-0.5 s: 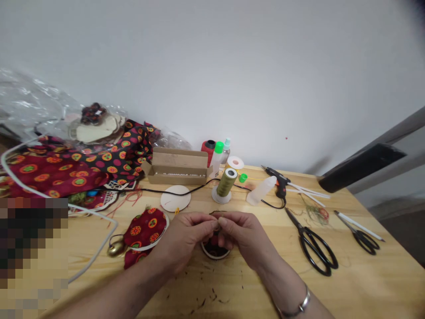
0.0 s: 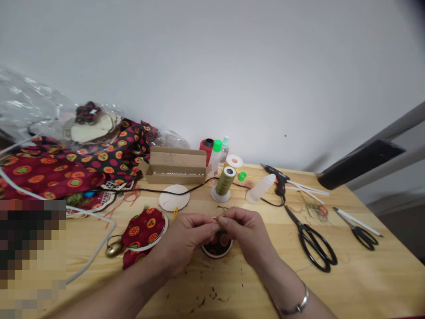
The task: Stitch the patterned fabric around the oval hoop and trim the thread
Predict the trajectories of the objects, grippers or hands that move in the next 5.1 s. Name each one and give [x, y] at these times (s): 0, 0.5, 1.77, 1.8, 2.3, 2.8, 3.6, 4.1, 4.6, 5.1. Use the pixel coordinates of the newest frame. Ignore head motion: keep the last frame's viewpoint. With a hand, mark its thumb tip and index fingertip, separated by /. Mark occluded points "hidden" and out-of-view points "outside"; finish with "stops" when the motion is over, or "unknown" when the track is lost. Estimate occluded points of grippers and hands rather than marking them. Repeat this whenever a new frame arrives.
left hand: [222, 228]/[221, 235] [220, 222]/[219, 227] [220, 222]/[220, 229] [220, 222]/[219, 228] [219, 222]/[215, 231] [221, 227]/[219, 238] [219, 222]/[219, 228] [217, 224]/[220, 229] [214, 236]/[219, 235] [219, 239]/[223, 240]
right hand: [218, 218]/[220, 227] [213, 232]/[215, 210] [215, 221]/[220, 234] [213, 224]/[220, 234] [228, 205]/[218, 219] [217, 226]/[215, 225] [225, 217]/[225, 223] [224, 217]/[226, 224] [221, 215]/[226, 222] [220, 216]/[226, 221]

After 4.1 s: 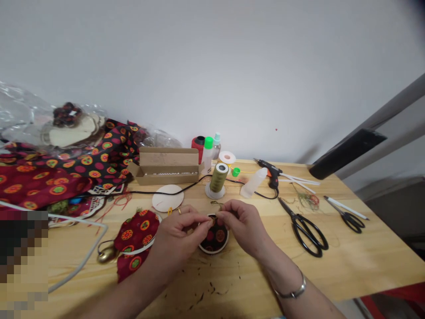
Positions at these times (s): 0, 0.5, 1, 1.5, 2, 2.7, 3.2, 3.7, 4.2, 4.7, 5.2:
left hand: [211, 222]/[215, 225] [209, 233]/[214, 231] [214, 235]/[218, 236] [215, 226]/[215, 214] [216, 227]/[223, 219] [213, 222]/[217, 224] [213, 223]/[218, 224] [215, 226]/[214, 227] [217, 229]/[214, 230] [212, 223]/[211, 227] [210, 219]/[208, 222]
right hand: [218, 214]/[221, 221] [215, 212]/[220, 219] [214, 213]/[220, 217] [214, 217]/[216, 222] [212, 220]/[213, 225] [212, 218]/[216, 222] [211, 217]/[217, 219] [211, 219]/[218, 220] [212, 226]/[217, 223] [215, 213]/[213, 220] [225, 203]/[214, 219]

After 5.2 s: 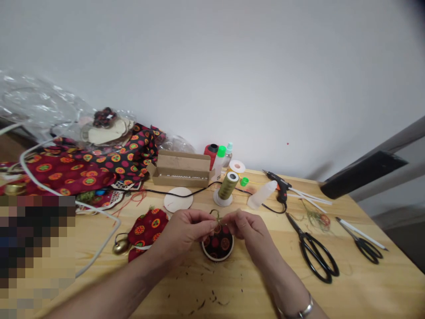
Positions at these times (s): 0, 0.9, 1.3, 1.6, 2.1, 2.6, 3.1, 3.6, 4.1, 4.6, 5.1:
left hand: [219, 224]/[217, 227] [218, 220]/[217, 223] [216, 216]/[216, 218] [216, 215]/[216, 221] [216, 216]/[215, 217] [222, 225]/[222, 228] [221, 224]/[222, 229] [225, 230]/[225, 240] [220, 221]/[218, 222] [218, 218]/[217, 220] [223, 227]/[223, 240]
right hand: [234, 210]/[222, 225] [223, 221]/[222, 232] [215, 229]/[215, 248] [209, 231]/[207, 250] [220, 221]/[218, 240] [212, 241]/[214, 218] [217, 231]/[211, 225] [222, 221]/[223, 228] [216, 226]/[218, 233] [230, 223]/[223, 230] [220, 221]/[213, 224]

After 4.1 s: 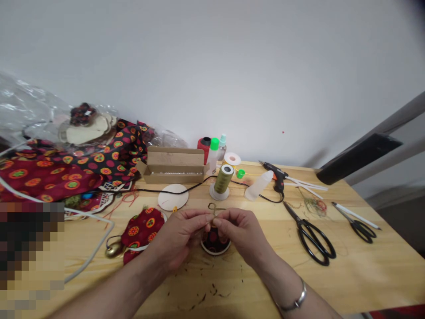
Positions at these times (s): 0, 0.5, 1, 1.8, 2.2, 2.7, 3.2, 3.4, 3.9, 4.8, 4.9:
left hand: [215, 217]/[214, 218] [213, 214]/[212, 215] [219, 223]/[219, 235] [218, 225]/[219, 230] [220, 226]/[221, 231] [220, 223]/[218, 233] [216, 218]/[215, 223] [217, 220]/[215, 227] [220, 227]/[217, 237] [219, 223]/[219, 235] [218, 223]/[215, 236]
right hand: [211, 222]/[215, 229] [226, 217]/[219, 225] [215, 217]/[209, 220] [215, 218]/[221, 222] [219, 218]/[224, 223] [218, 213]/[219, 224] [219, 222]/[218, 231] [224, 209]/[222, 219] [218, 216]/[222, 221] [218, 212]/[212, 225] [215, 219]/[213, 225]

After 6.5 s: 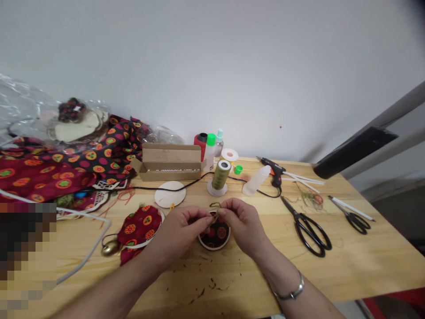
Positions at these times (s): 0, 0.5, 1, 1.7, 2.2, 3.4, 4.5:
left hand: [215, 219]/[215, 225] [215, 217]/[216, 224] [216, 221]/[214, 230] [214, 225]/[222, 233] [213, 224]/[221, 232] [214, 224]/[222, 230] [217, 226]/[217, 236]

